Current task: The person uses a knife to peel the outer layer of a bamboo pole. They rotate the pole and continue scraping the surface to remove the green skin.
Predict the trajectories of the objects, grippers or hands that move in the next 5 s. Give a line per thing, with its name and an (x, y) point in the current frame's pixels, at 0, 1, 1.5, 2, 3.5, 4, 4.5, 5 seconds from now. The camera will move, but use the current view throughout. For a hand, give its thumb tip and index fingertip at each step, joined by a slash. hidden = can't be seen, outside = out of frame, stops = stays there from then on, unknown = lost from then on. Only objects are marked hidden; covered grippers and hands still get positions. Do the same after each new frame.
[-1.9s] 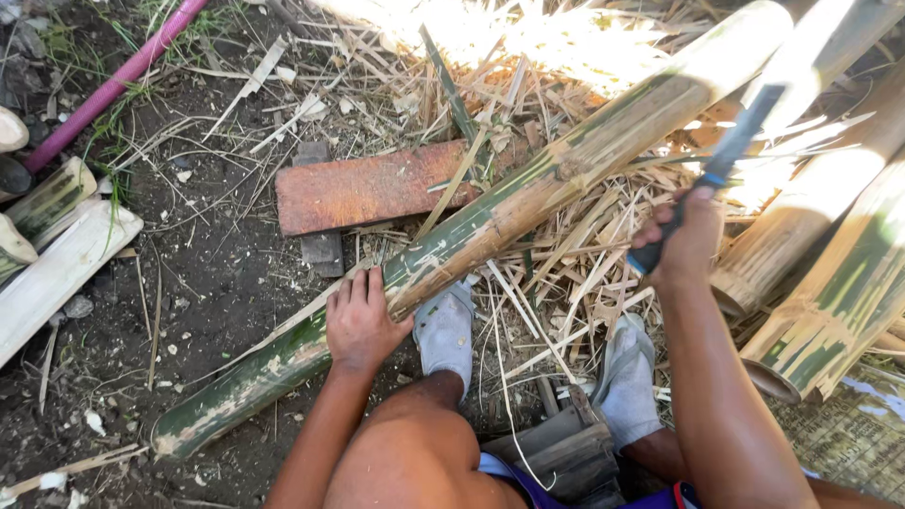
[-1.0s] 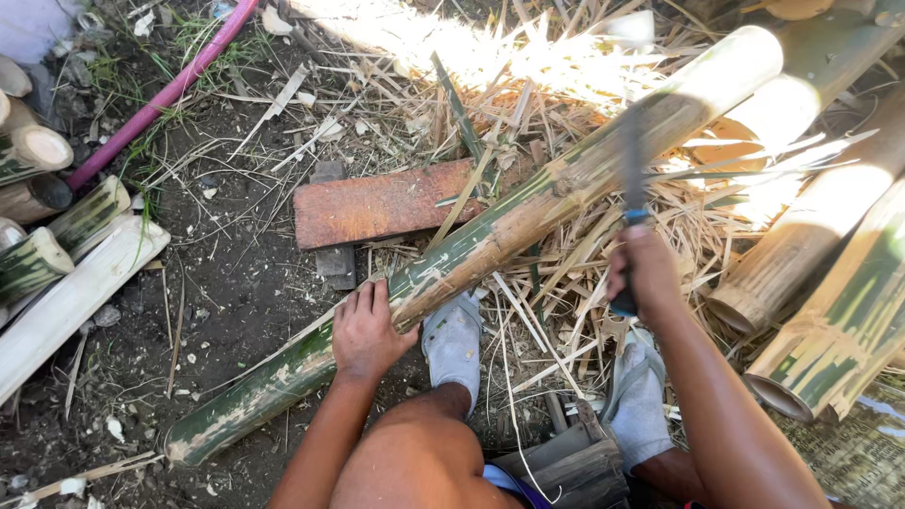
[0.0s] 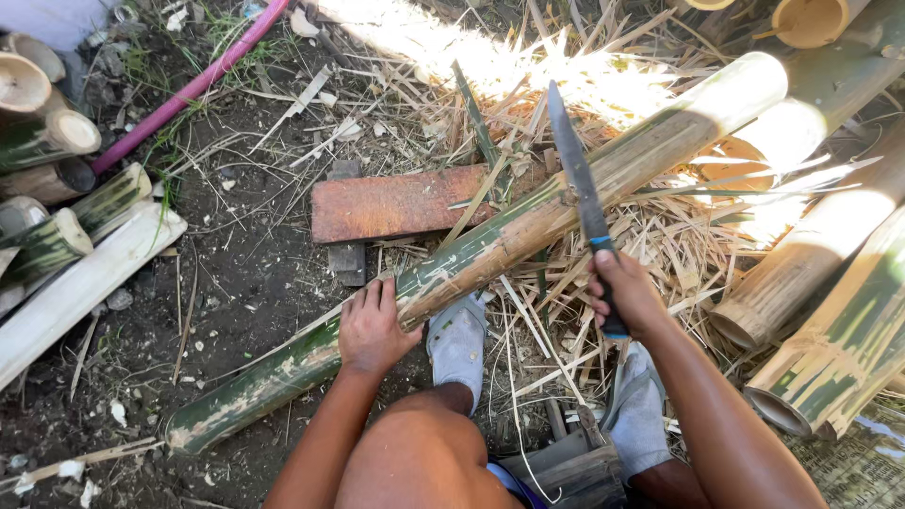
partly peeled green bamboo pole: (484, 252) (484, 250) (482, 250) (479, 251) (487, 250) (477, 253) (482, 253) (504, 239)
long knife with black and blue handle: (584, 198) (740, 168) (586, 192) (824, 200) (518, 229) (539, 222) (512, 271) (658, 250)
left hand: (419, 329)/(387, 278) (417, 328)/(384, 277) (419, 327)/(386, 275) (413, 325)/(382, 276) (413, 325)/(383, 277) (416, 331)/(384, 276) (420, 329)/(389, 276) (466, 299)/(425, 237)
right hand: (600, 252)/(596, 270) (672, 215)/(657, 231) (603, 242)/(602, 258) (776, 229)/(744, 242) (539, 306)/(543, 326) (579, 288)/(578, 305) (556, 314)/(560, 330) (634, 312)/(622, 329)

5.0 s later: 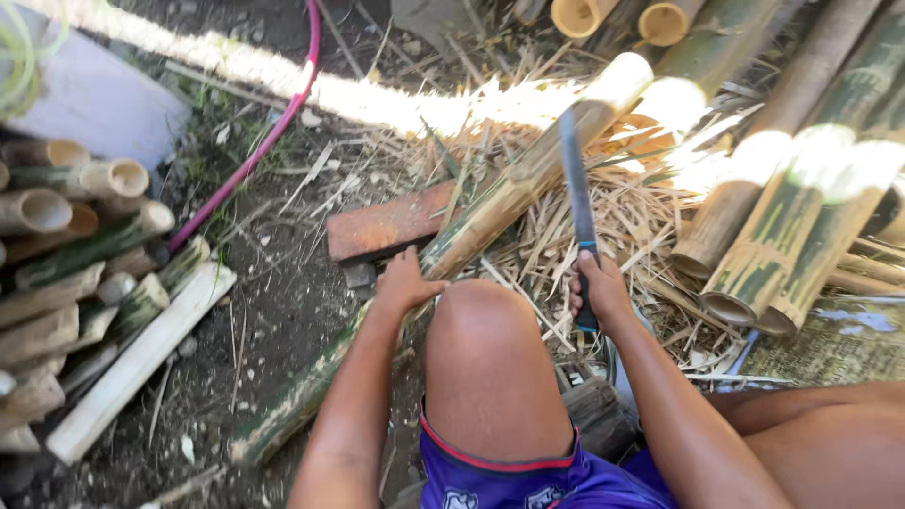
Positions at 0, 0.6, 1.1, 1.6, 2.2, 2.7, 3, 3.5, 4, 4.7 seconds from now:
partly peeled green bamboo pole: (470, 235) (452, 137) hidden hidden (308, 130) (300, 134) (313, 136) (282, 166) (295, 150) (285, 142)
long knife with black and blue handle: (580, 205) (549, 210) (527, 216) (524, 239) (454, 224) (475, 187) (458, 165) (440, 177) (441, 177) (375, 197)
left hand: (450, 287)/(409, 249) (456, 209)/(399, 142) unknown
right hand: (580, 258)/(576, 276) (552, 260)/(560, 267) (540, 263)/(548, 269) (526, 278)/(534, 261) (473, 267)/(479, 244) (487, 243)/(496, 224) (471, 226)/(480, 209) (469, 239)/(475, 227) (467, 231)/(475, 230) (459, 230)/(465, 222)

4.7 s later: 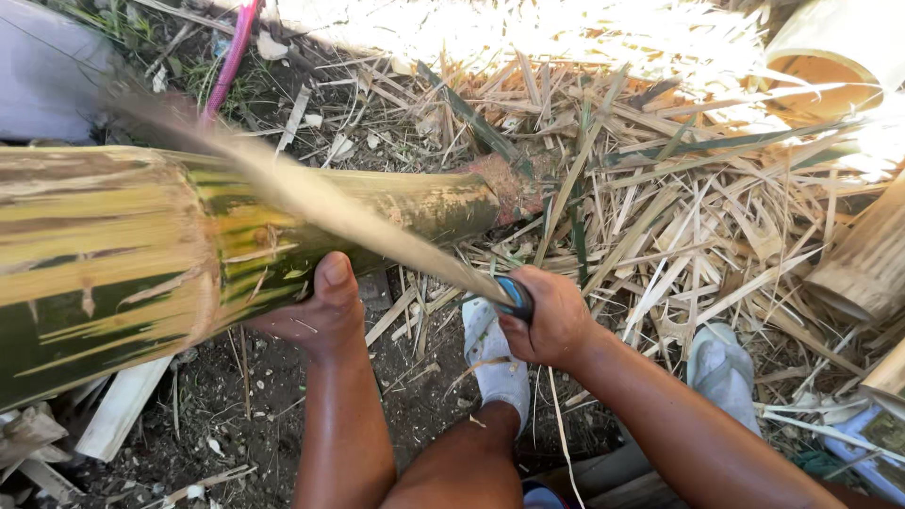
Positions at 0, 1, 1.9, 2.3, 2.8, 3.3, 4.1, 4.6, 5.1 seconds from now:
partly peeled green bamboo pole: (205, 243) (208, 233) (201, 243) (212, 245) (187, 261) (208, 240) (215, 232) (239, 273) (225, 299)
long knife with black and blue handle: (382, 238) (499, 200) (493, 212) (495, 207) (476, 190) (435, 185) (470, 163) (483, 198) (495, 203)
left hand: (339, 269)/(202, 265) (341, 257)/(189, 248) (334, 257)/(189, 265) (343, 255)/(195, 267) (322, 262)/(193, 265) (350, 250)/(210, 252) (346, 244)/(222, 235) (350, 319)/(201, 303) (317, 342)/(218, 255)
right hand: (506, 288)/(517, 267) (515, 254)/(532, 249) (499, 266)/(518, 262) (504, 261)/(522, 258) (505, 269)/(522, 257) (501, 279)/(513, 269) (506, 268)/(523, 247) (509, 286)/(523, 266) (520, 294)/(537, 285)

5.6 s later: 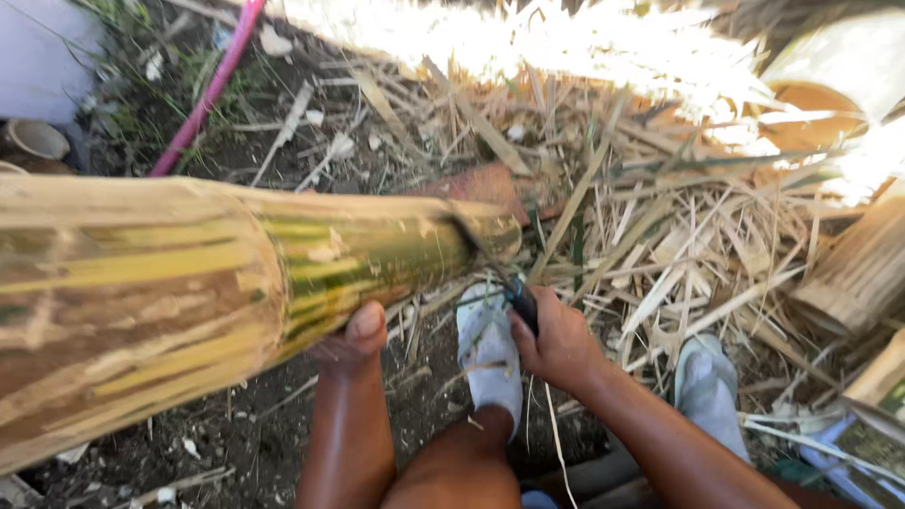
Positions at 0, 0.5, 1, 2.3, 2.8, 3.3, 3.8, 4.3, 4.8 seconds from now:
partly peeled green bamboo pole: (262, 276) (258, 289) (262, 314) (275, 223) (275, 247) (277, 254) (236, 278) (247, 284) (243, 284)
long knife with black and blue handle: (481, 252) (526, 228) (516, 216) (461, 209) (495, 222) (488, 208) (530, 246) (497, 226) (467, 221)
left hand: (370, 321)/(296, 247) (366, 310)/(285, 305) (367, 347)/(268, 276) (375, 272)/(331, 236) (368, 282)/(292, 258) (378, 272)/(285, 246) (336, 345)/(228, 242) (354, 332)/(260, 229) (353, 316)/(270, 250)
right hand: (521, 318)/(540, 298) (528, 300)/(546, 286) (529, 289)/(547, 284) (495, 291)/(510, 275) (497, 284)/(512, 272) (496, 275)/(515, 274) (532, 296)/(546, 276) (509, 283)/(527, 274) (502, 291)/(516, 275)

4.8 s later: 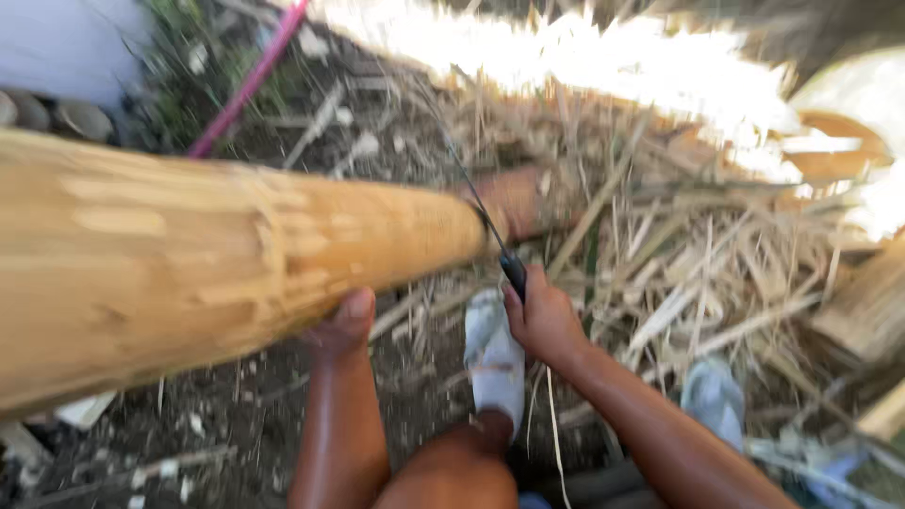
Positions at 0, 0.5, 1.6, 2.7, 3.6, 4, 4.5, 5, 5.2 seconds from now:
partly peeled green bamboo pole: (262, 254) (266, 248) (263, 266) (255, 257) (254, 273) (251, 289) (251, 303) (249, 293) (254, 303)
long knife with black and blue handle: (484, 215) (511, 232) (495, 212) (510, 230) (489, 237) (504, 224) (500, 231) (451, 222) (500, 207)
left hand: (365, 296)/(290, 225) (380, 286)/(286, 241) (400, 257)/(315, 251) (379, 295)/(285, 242) (385, 289)/(276, 288) (371, 337)/(289, 244) (383, 322)/(323, 253) (390, 301)/(312, 269) (390, 310)/(316, 253)
right hand: (512, 288)/(528, 274) (517, 286)/(534, 273) (515, 287)/(531, 282) (521, 283)/(539, 273) (506, 284)/(522, 270) (527, 287)/(541, 264) (519, 283)/(537, 273) (514, 311)/(529, 286) (519, 282)/(536, 272)

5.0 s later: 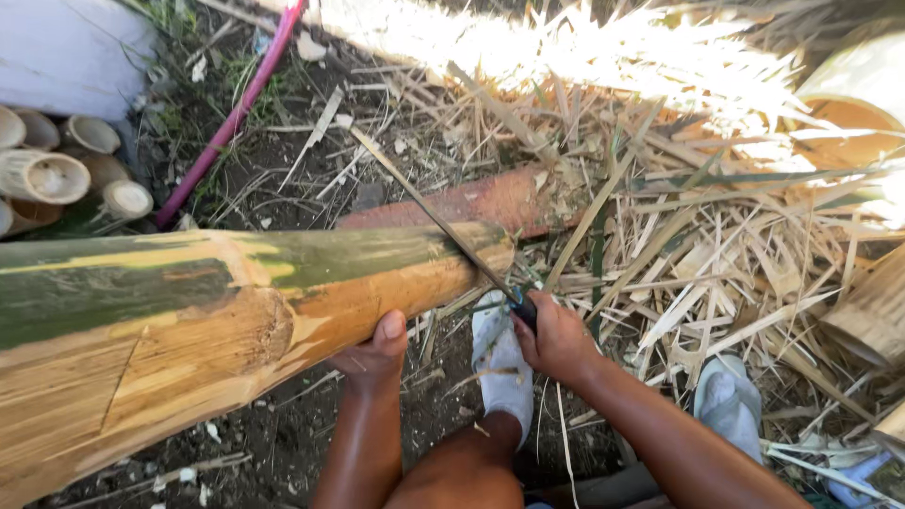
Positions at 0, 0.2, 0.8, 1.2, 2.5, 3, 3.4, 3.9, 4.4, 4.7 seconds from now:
partly peeled green bamboo pole: (262, 311) (267, 320) (243, 282) (246, 250) (260, 243) (284, 280) (268, 291) (244, 264) (267, 243) (283, 225)
long knife with black and blue handle: (455, 238) (503, 222) (505, 206) (414, 229) (500, 208) (538, 196) (456, 236) (520, 231) (479, 216) (491, 229)
left hand: (396, 315)/(321, 287) (394, 323)/(324, 271) (362, 322)/(271, 224) (355, 293)/(291, 202) (395, 277)/(307, 231) (356, 340)/(334, 210) (363, 318)/(317, 190) (356, 321)/(298, 206) (391, 297)/(323, 226) (396, 265)/(317, 219)
right hand: (520, 322)/(534, 298) (525, 294)/(541, 283) (522, 288)/(536, 290) (494, 314)/(508, 287) (502, 275)/(517, 277) (534, 289)/(553, 287) (526, 300)/(537, 279) (533, 278)/(553, 273) (520, 298)/(538, 277) (518, 286)/(534, 267)

